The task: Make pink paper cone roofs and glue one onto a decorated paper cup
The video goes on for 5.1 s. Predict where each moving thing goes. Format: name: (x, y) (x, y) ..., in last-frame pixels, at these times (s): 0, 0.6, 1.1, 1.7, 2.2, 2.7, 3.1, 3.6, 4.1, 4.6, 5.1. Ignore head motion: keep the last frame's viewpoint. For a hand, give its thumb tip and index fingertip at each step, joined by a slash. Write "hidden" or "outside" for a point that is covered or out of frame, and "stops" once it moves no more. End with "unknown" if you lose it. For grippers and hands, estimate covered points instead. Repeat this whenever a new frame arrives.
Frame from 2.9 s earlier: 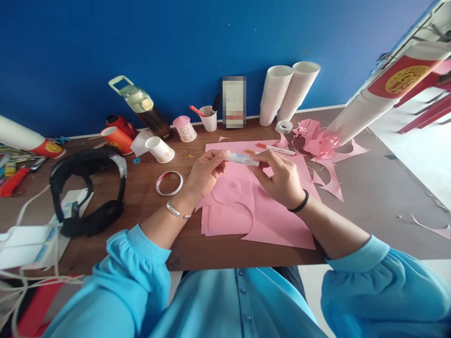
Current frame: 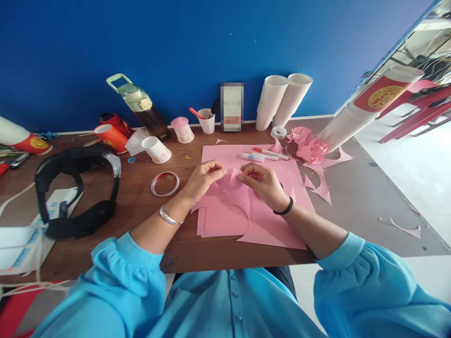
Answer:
pink paper cone roof: (230, 182) (234, 183) (234, 183) (232, 186) (231, 188) (230, 190) (230, 191) (229, 191) (230, 191) (232, 185) (233, 183)
left hand: (228, 171)/(222, 176) (232, 178)/(227, 182) (234, 178)/(231, 181) (234, 179)/(229, 185) (235, 180)/(230, 186) (234, 178)/(227, 185) (235, 180)/(228, 187) (235, 179)/(228, 188) (242, 186)/(232, 190) (238, 182)/(233, 183) (238, 190)/(232, 188)
right hand: (236, 176)/(244, 180) (237, 178)/(245, 180) (237, 180)/(242, 171) (232, 185)/(236, 172) (230, 194)/(232, 174) (229, 194)/(228, 174) (232, 188)/(230, 173) (231, 195)/(229, 171) (229, 195)/(231, 166) (232, 187)/(236, 163) (234, 185)/(237, 164)

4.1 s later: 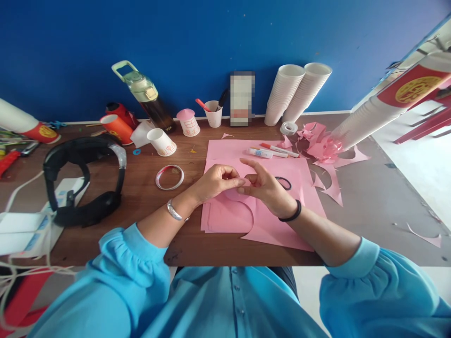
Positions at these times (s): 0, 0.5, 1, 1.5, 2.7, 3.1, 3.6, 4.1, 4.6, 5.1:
pink paper cone roof: (237, 188) (239, 182) (240, 179) (240, 181) (239, 184) stops
left hand: (249, 182)/(238, 187) (245, 178)/(240, 179) (245, 187)/(238, 185) (245, 190)/(234, 186) (248, 190)/(238, 187) (246, 192)/(238, 189) (245, 190)/(236, 189) (245, 187)/(235, 187) (240, 181)/(236, 183) unknown
right hand: (235, 192)/(238, 162) (239, 183)/(244, 159) (241, 181)/(244, 160) (242, 181)/(245, 160) (245, 173)/(247, 161) (247, 170)/(246, 161) (240, 179)/(244, 185) (242, 176)/(248, 186) (243, 173)/(257, 188) (241, 182)/(254, 189)

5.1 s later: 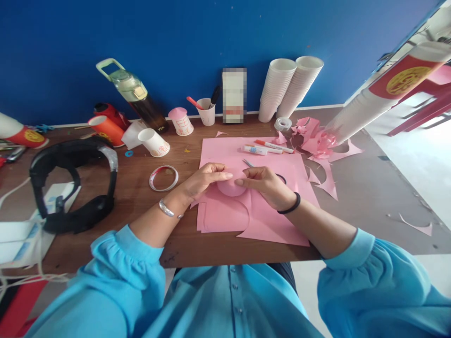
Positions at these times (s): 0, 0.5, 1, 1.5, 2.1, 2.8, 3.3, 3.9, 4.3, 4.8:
right hand: (234, 181)/(249, 186) (236, 174)/(254, 184) (245, 160)/(245, 180) (240, 169)/(256, 182) (244, 164)/(250, 183) (234, 183)/(245, 188) (234, 184)/(245, 188) (235, 180)/(246, 187) (247, 160)/(251, 178) (241, 169)/(251, 181)

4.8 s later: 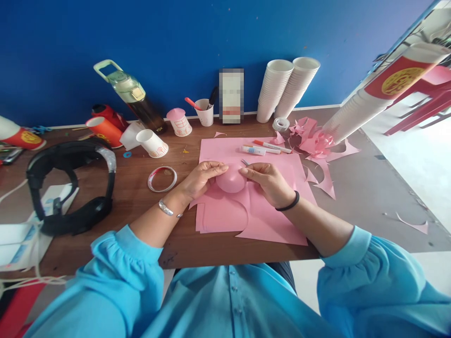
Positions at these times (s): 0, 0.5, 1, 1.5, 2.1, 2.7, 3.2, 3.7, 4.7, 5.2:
pink paper cone roof: (231, 179) (231, 179) (232, 175) (216, 160) (175, 164) (184, 163) (184, 163) (187, 159) (180, 167) (180, 167)
left hand: (229, 167)/(227, 173) (228, 165)/(228, 172) (227, 163)/(227, 169) (206, 153)/(204, 159) (169, 167)/(165, 161) (172, 168)/(167, 161) (165, 179)/(165, 166) (192, 163)/(190, 153) (226, 182)/(226, 167) (224, 170)/(224, 173)
right hand: (239, 170)/(249, 181) (240, 166)/(249, 180) (245, 162)/(245, 175) (241, 168)/(238, 177) (233, 180)/(234, 188) (232, 183)/(234, 189) (229, 188)/(233, 196) (229, 193)/(223, 193) (260, 162)/(257, 163) (250, 166)/(244, 167)

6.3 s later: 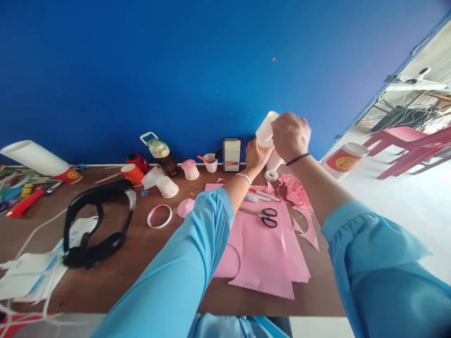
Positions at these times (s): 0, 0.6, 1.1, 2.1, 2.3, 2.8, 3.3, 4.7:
decorated white paper cup: (167, 187) (167, 187) (167, 187) (175, 184) (177, 186) (182, 202) (198, 213) (207, 217)
plain white paper cup: (267, 130) (233, 201) (247, 180) (244, 181) (239, 185) (233, 191) (245, 181) (252, 176)
left hand: (271, 146)/(260, 135) (241, 213)/(237, 186) (172, 189)/(151, 172) (172, 189)/(168, 174) (175, 192)/(169, 175) (166, 189)/(188, 188) (204, 218)/(201, 194) (205, 222)/(213, 204)
right hand: (276, 123)/(273, 130) (246, 192)/(246, 201) (252, 184)/(249, 188) (253, 187)/(250, 188) (249, 190)/(246, 191) (244, 194)/(241, 195) (251, 189)/(248, 190) (262, 186)/(260, 185)

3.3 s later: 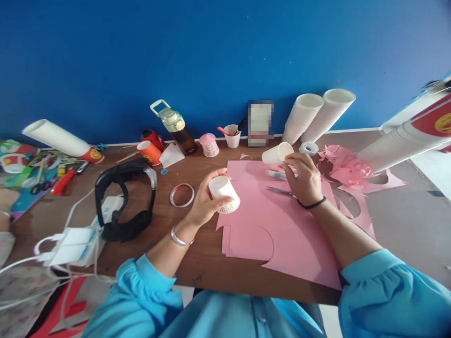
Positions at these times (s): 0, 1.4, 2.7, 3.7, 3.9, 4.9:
decorated white paper cup: (224, 193) (233, 198) (255, 194) (254, 194) (252, 189) (251, 187)
plain white paper cup: (277, 155) (283, 150) (284, 145) hidden hidden hidden
left hand: (232, 199)/(225, 171) (233, 203)/(239, 183) (261, 203)/(259, 186) (261, 203)/(260, 183) (254, 193)/(255, 177) (249, 190)/(254, 167)
right hand: (286, 165)/(281, 166) (295, 162)/(292, 161) (295, 146)/(295, 143) (281, 151)/(275, 145) (273, 166)/(267, 159) (298, 175)/(291, 169)

